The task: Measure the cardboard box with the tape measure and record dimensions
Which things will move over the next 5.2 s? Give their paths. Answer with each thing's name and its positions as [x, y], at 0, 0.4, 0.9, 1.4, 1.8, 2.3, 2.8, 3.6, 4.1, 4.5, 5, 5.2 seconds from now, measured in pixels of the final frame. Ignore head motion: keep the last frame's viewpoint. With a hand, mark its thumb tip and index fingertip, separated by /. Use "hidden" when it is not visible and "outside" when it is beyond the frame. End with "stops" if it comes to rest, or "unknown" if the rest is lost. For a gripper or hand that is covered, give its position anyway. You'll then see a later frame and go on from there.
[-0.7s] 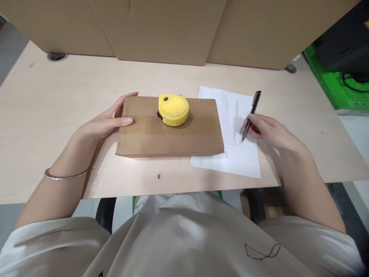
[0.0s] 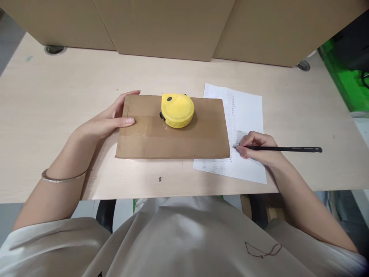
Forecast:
black pen: [277, 148] [278, 149] [280, 147] [282, 148] [281, 148] [283, 146] [284, 148] [284, 146] [286, 145] stops
right hand: [231, 150]/[246, 150] [233, 149]/[247, 152] [234, 147]/[249, 151] [231, 148]/[247, 151] [230, 149]/[247, 153] [233, 149]/[247, 153] [235, 148]/[248, 154] [235, 148]/[247, 153] [237, 148]/[250, 153] stops

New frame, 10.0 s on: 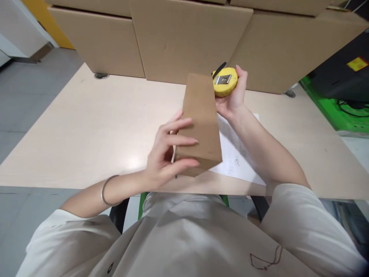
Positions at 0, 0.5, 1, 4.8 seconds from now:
brown cardboard box: [199, 125] [202, 128] [202, 132] [196, 145]
yellow tape measure: [225, 82] [257, 50] hidden [198, 103]
left hand: [197, 165]/[199, 143] [180, 119]/[181, 93] [198, 88]/[201, 79] [176, 103]/[180, 99]
right hand: [213, 66]/[206, 84] [250, 43]/[243, 50] unknown

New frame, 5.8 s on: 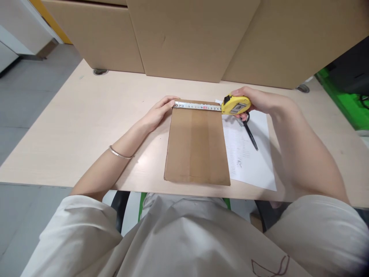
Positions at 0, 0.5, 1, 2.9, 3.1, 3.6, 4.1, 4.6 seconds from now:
brown cardboard box: [197, 143] [197, 143] [197, 141] [199, 135] [200, 134] stops
yellow tape measure: [236, 105] [218, 94] [201, 80] [172, 106] [192, 106] [239, 105] [254, 112] [201, 102]
left hand: [176, 102]/[179, 101] [175, 101]/[179, 101] [162, 112]/[167, 100] [169, 122]/[169, 107] [168, 113]/[171, 109] [162, 103]/[168, 110] [161, 102]/[164, 111] [161, 102]/[172, 108]
right hand: [228, 96]/[228, 110] [204, 82]/[210, 100] [193, 66]/[195, 81] [157, 96]/[173, 108] [177, 96]/[189, 108] [230, 96]/[229, 111] [247, 102]/[245, 115] [189, 89]/[199, 110]

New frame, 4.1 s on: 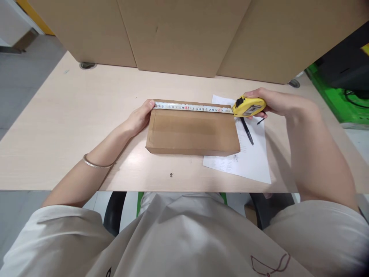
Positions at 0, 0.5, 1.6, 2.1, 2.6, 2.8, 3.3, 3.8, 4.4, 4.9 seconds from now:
yellow tape measure: [249, 107] [197, 97] [194, 108] stops
black pen: [247, 131] [247, 131] [247, 131] [249, 120] [285, 151] [286, 151] [286, 151] [288, 151] stops
left hand: [155, 98]/[159, 107] [156, 97]/[167, 104] [163, 118]/[163, 104] [163, 116]/[162, 102] [160, 120]/[159, 95] [160, 120]/[158, 96] stops
right hand: [242, 97]/[241, 111] [185, 84]/[195, 106] [227, 99]/[233, 104] [249, 130]/[252, 140] [237, 152]/[250, 151] [237, 152]/[251, 154] [240, 153]/[250, 155] [241, 153]/[251, 156] stops

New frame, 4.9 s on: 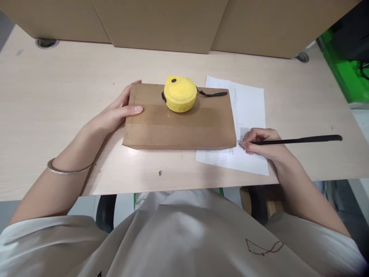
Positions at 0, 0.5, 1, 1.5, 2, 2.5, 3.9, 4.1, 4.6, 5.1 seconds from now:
black pen: [291, 141] [290, 142] [293, 141] [292, 142] [293, 142] [294, 142] [296, 141] [296, 141] [261, 115] [246, 117]
right hand: [239, 144]/[249, 147] [239, 145]/[250, 147] [239, 145]/[251, 147] [241, 144]/[252, 147] [241, 145]/[252, 147] [241, 145]/[253, 147] [242, 145]/[254, 147] [242, 146]/[254, 147] [247, 121]/[265, 136] [237, 112]/[257, 124]

